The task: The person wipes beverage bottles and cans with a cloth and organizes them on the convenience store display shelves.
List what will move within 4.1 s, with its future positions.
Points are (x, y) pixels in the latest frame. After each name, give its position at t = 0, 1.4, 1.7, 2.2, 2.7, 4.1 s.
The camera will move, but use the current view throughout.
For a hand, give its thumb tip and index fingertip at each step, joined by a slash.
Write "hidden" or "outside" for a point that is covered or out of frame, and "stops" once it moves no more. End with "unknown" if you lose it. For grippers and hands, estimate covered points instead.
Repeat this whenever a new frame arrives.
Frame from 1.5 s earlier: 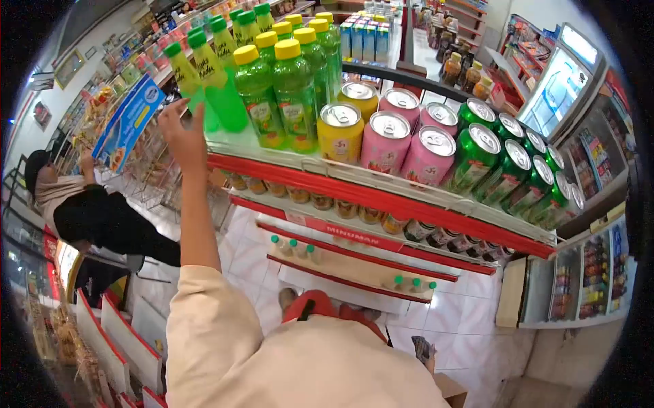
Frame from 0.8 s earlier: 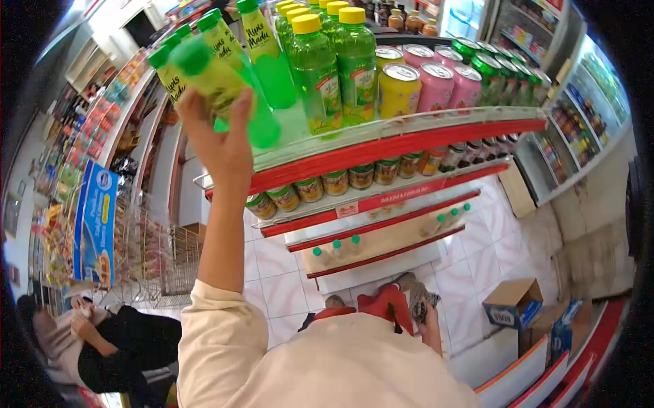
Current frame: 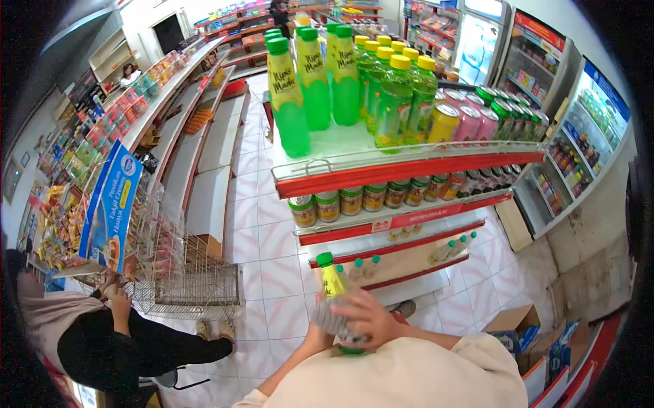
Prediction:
green Nipis Madu bottle with yellow label: (336, 301) (332, 309) (331, 305) (328, 305) (318, 301) (357, 89)
grey checkered cloth: (335, 321) (336, 315) (322, 311) (322, 295) (361, 315) (403, 281)
left hand: (318, 294)/(341, 288) (315, 290)/(343, 293) (310, 294)/(332, 295) (312, 290)/(335, 293) (312, 304)/(309, 288) (378, 115)/(341, 83)
right hand: (348, 339)/(354, 326) (344, 325)/(329, 310) (330, 326)/(318, 310) (326, 307)/(319, 292) (355, 322)/(352, 306) (403, 273)/(398, 264)

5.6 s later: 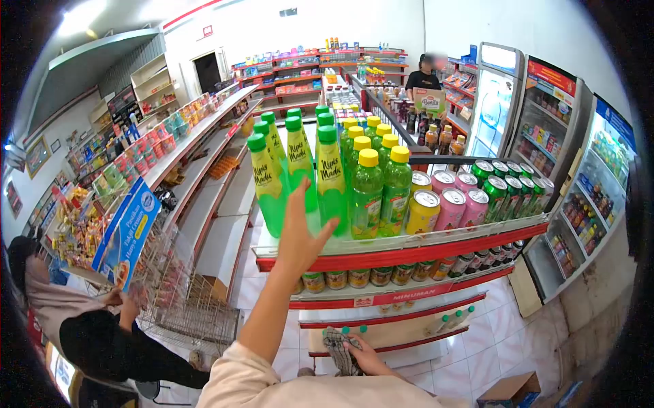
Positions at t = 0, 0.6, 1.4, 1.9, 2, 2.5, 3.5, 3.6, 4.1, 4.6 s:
green Nipis Madu bottle with yellow label: (268, 187) (244, 182) (251, 328) (280, 341) (275, 337) (277, 347) (250, 327) (239, 319) (240, 174) (285, 185)
grey checkered cloth: (342, 351) (317, 349) (287, 325) (266, 314) (268, 327) (281, 325) (296, 363) (297, 351) (310, 347) (324, 340)
left hand: (334, 220)/(303, 180) (260, 208)/(243, 194) (234, 337)/(260, 330) (268, 353)/(275, 334) (262, 350)/(273, 335) (266, 357)/(270, 341) (270, 342)/(252, 320) (260, 333)/(239, 311) (254, 203)/(235, 175) (291, 212)/(279, 182)
right hand: (344, 344)/(344, 337) (318, 341)/(320, 336) (286, 340)/(289, 325) (270, 333)/(267, 317) (269, 348)/(266, 333) (273, 345)/(278, 317) (299, 339)/(279, 344) (303, 338)/(283, 342) (319, 335)/(300, 337) (333, 329)/(320, 329)

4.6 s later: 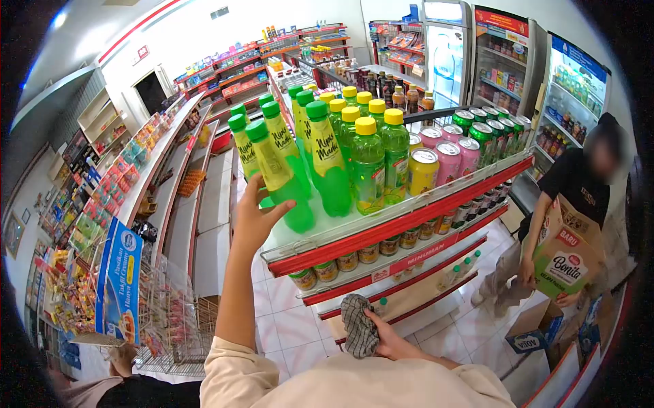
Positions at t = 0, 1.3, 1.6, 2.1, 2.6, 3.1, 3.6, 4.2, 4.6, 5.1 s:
green Nipis Madu bottle with yellow label: (248, 156) (248, 156) (248, 156) (248, 156) (248, 156) (248, 156) (248, 156) (244, 167) (196, 279) (281, 323)
grey checkered cloth: (359, 325) (362, 328) (363, 328) (364, 331) (363, 332) (366, 331) (366, 328) (364, 328) (352, 329) (302, 351)
left hand: (294, 204)/(271, 175) (307, 205)/(272, 169) (310, 217)/(276, 190) (312, 223)/(287, 201) (312, 225)/(290, 197) (310, 223)/(289, 204) (294, 202)/(275, 198) (266, 200)/(240, 187) (226, 299)/(208, 278) (279, 345)/(297, 328)
right hand: (364, 311)/(350, 315) (367, 314)/(354, 317) (367, 314)/(354, 317) (369, 315)/(355, 319) (368, 315)/(354, 321) (370, 314)/(356, 319) (372, 312)/(357, 316) (366, 310)/(353, 314) (353, 321)/(348, 314) (317, 362)/(294, 355)

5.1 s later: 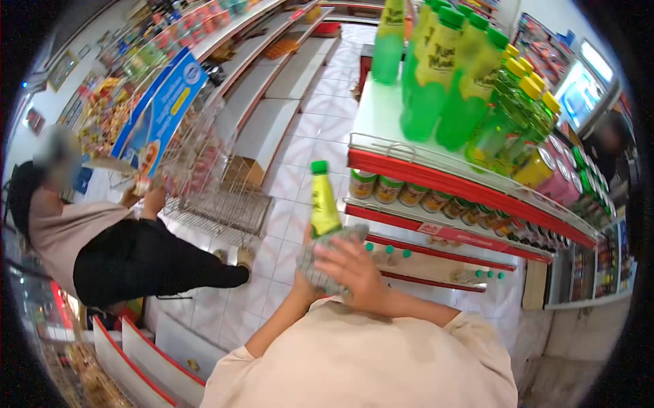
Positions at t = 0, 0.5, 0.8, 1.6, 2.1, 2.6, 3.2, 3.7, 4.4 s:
green Nipis Madu bottle with yellow label: (326, 219) (281, 229) (303, 246) (289, 214) (372, 44) (387, 59) (386, 65) hidden hidden
grey checkered cloth: (329, 261) (311, 291) (313, 237) (334, 259) (363, 261) (369, 261) (369, 268) (414, 339) hidden
left hand: (306, 242)/(334, 232) (261, 255)/(283, 238) (292, 261)/(303, 240) (291, 245)/(277, 200) (388, 72)/(350, 28) (388, 113)/(379, 75) (369, 108)/(352, 79) (429, 250)/(433, 235) (444, 281)/(448, 273)
right hand: (335, 281)/(320, 262) (323, 312)/(303, 289) (315, 258)/(309, 220) (340, 246)/(337, 238) (369, 259)/(378, 246) (374, 257)/(382, 242) (374, 258)/(382, 244) (425, 345)/(425, 344) (372, 403)/(365, 403)

